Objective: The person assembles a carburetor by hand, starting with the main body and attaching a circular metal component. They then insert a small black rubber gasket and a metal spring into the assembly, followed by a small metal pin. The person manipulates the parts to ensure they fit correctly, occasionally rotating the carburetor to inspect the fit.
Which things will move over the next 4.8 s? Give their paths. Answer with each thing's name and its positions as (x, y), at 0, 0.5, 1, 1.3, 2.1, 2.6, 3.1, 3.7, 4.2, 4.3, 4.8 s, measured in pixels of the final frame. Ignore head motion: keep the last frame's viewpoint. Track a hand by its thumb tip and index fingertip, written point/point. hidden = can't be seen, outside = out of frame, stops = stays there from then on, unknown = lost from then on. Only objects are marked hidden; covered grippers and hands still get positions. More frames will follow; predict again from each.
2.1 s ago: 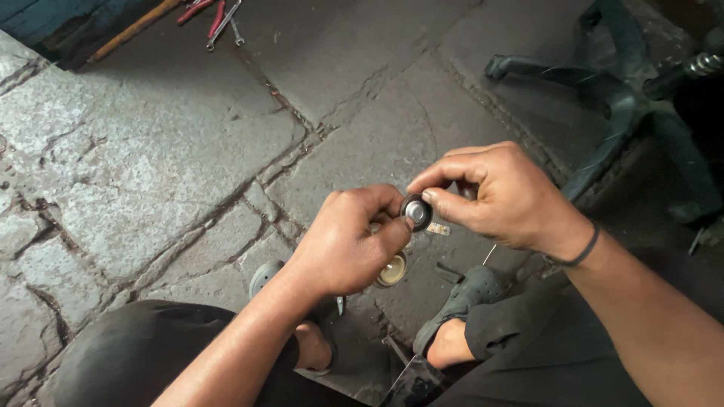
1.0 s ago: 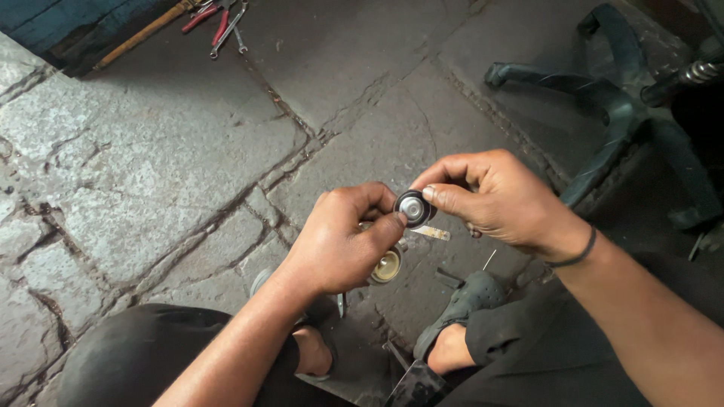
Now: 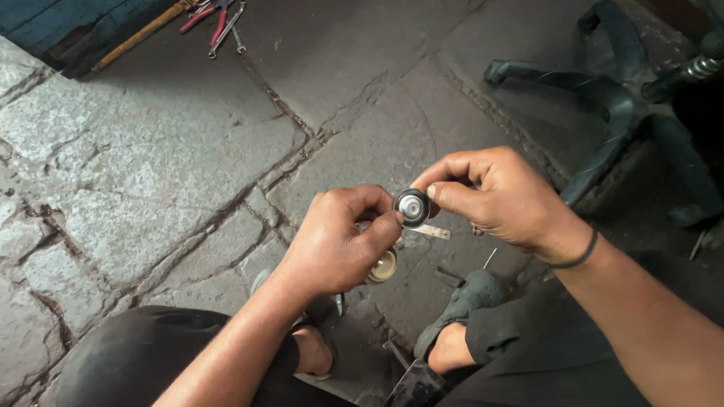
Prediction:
right hand: (431, 195)/(414, 194) (433, 202)/(418, 202) (421, 207)/(417, 198) (432, 199)/(415, 198) (433, 198)/(417, 199) (424, 208)/(421, 211) (427, 199)/(411, 196) (421, 207)/(418, 207) (427, 201)/(412, 198) (428, 202)/(413, 199) (416, 211)/(418, 202)

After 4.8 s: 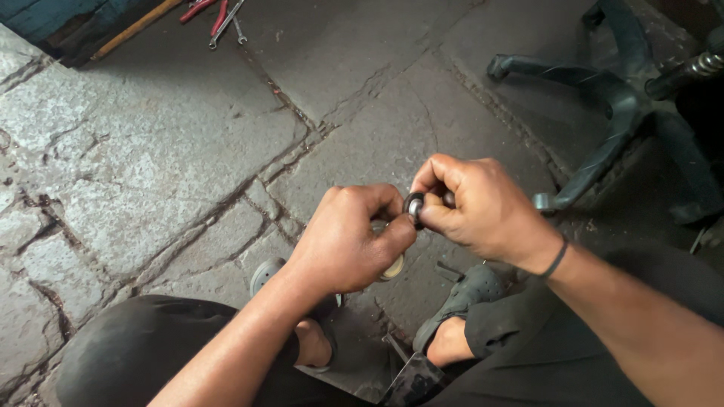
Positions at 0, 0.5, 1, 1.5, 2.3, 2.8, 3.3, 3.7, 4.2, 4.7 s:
metal carburetor body: (391, 266) (384, 256) (387, 259) (379, 251) (379, 249) (389, 256) (378, 241) (383, 250) (374, 236) (376, 243)
round metal cap with black rubber gasket: (415, 209) (410, 200) (412, 201) (406, 193) (407, 187) (410, 191) (400, 180) (405, 188) stops
left hand: (408, 224)/(399, 224) (397, 212)/(390, 215) (399, 214)/(393, 218) (390, 204)/(384, 209) (392, 203)/(387, 207) (400, 209)/(393, 206) (386, 196)/(381, 201) (395, 202)/(392, 203) (387, 189)/(386, 197) (388, 198)/(386, 205)
right hand: (419, 206)/(420, 197) (429, 192)/(411, 185) (419, 198)/(422, 190) (435, 185)/(414, 180) (429, 189)/(407, 184) (416, 190)/(405, 187) (427, 184)/(402, 176) (413, 189)/(398, 182) (422, 189)/(401, 179) (424, 186)/(398, 175)

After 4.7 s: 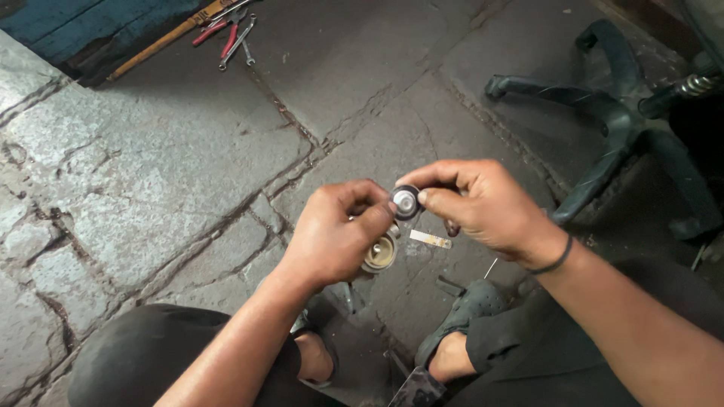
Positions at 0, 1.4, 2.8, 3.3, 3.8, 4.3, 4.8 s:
metal carburetor body: (378, 253) (376, 244) (379, 245) (376, 229) (386, 232) stops
round metal cap with black rubber gasket: (405, 202) (401, 191) (402, 193) (421, 193) (443, 171) (409, 195) (385, 215)
left hand: (390, 210)/(388, 217) (389, 203)/(389, 207) (390, 201)/(392, 205) (366, 160)/(384, 185) (386, 195)/(390, 181) (366, 155)/(387, 184) (361, 152)/(388, 179)
right hand: (424, 198)/(400, 188) (421, 201)/(402, 172) (419, 196)/(403, 172) (448, 188)/(416, 188) (471, 166)/(456, 173) (429, 204)/(428, 190) (402, 242)/(395, 220)

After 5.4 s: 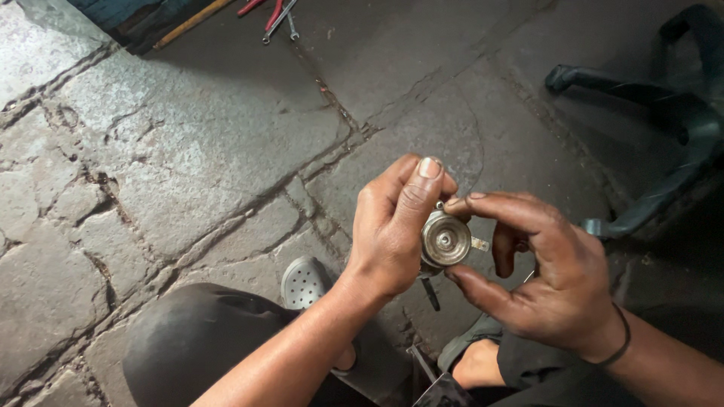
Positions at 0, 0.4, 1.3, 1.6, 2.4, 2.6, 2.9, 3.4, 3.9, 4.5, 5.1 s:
metal carburetor body: (441, 248) (441, 248) (426, 231) (422, 233) (417, 231) (417, 229) (420, 229) (422, 230) (415, 230) stops
round metal cap with black rubber gasket: (446, 240) (446, 241) (428, 226) (425, 227) (420, 225) (420, 223) (422, 223) (426, 222) (420, 221) stops
small metal screw with washer: hidden hidden (526, 188) (512, 193) (504, 184) (507, 181) (496, 183) (467, 189) (421, 222) stops
left hand: (430, 168)/(449, 191) (435, 171)/(447, 191) (410, 158)/(430, 180) (405, 157)/(426, 180) (400, 154)/(420, 180) (396, 152)/(420, 181) (390, 150)/(420, 178) (398, 150)/(424, 178) (384, 146)/(419, 177) (390, 149)/(419, 178) (392, 148)/(418, 177)
right hand: (451, 271)/(478, 200) (449, 271)/(480, 199) (542, 171)/(528, 150) (525, 173)/(509, 154) (519, 181)/(490, 168) (518, 180)/(484, 169) (510, 193)/(488, 171) (480, 196)/(481, 178) (440, 231)/(428, 209) (433, 236)/(423, 213) (429, 240)/(427, 211)

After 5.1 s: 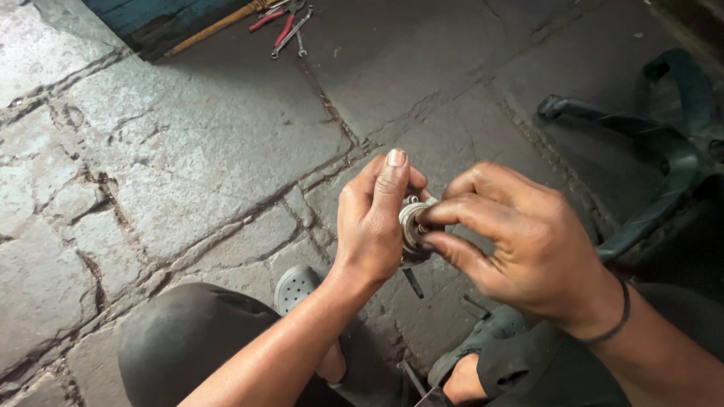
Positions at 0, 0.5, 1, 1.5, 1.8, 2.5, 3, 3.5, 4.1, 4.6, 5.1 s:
right hand: (430, 243)/(429, 217) (432, 239)/(432, 219) (425, 241)/(440, 212) (436, 239)/(437, 219) (440, 246)/(434, 219) (432, 242)/(439, 221) (434, 245)/(435, 221) (429, 241)/(438, 220) (433, 241)/(440, 221) (428, 248)/(434, 225) (436, 244)/(440, 228)

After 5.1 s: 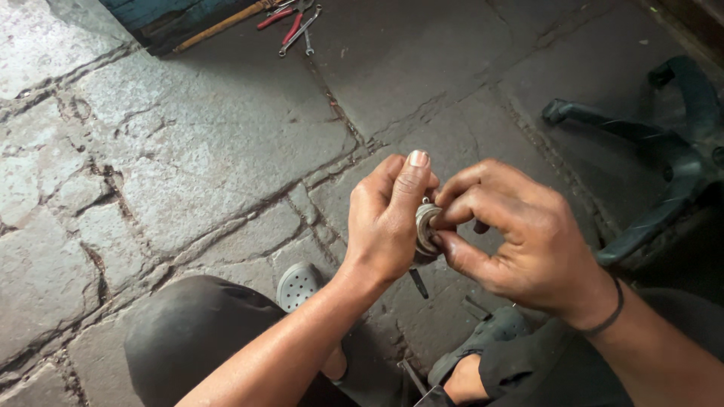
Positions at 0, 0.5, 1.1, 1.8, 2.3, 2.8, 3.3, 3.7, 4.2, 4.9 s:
metal carburetor body: (425, 235) (425, 236) (398, 222) (446, 167) (452, 189) (454, 186) (458, 186) (457, 185) (450, 171) (472, 167)
round metal cap with black rubber gasket: (430, 228) (431, 228) (396, 202) (439, 116) (440, 136) (445, 137) (448, 135) (446, 134) (433, 130) (462, 116)
small metal screw with washer: (433, 231) (434, 230) (396, 201) (440, 111) (441, 133) (445, 134) (449, 130) (446, 130) hidden hidden
left hand: (420, 160)/(431, 188) (417, 159)/(430, 187) (359, 136)/(395, 169) (409, 140)/(419, 114) (430, 140)/(438, 124) (424, 140)/(448, 122) (426, 137)/(435, 124) (422, 135)/(434, 118) (428, 140)/(429, 105) (463, 226)/(468, 104)
right hand: (444, 239)/(448, 224) (446, 238)/(447, 214) (457, 225)/(459, 178) (477, 216)/(461, 171) (498, 230)/(461, 181) (514, 226)/(464, 178) (524, 221)/(463, 179) (522, 223)/(461, 178) (479, 227)/(474, 167) (509, 211)/(488, 159)

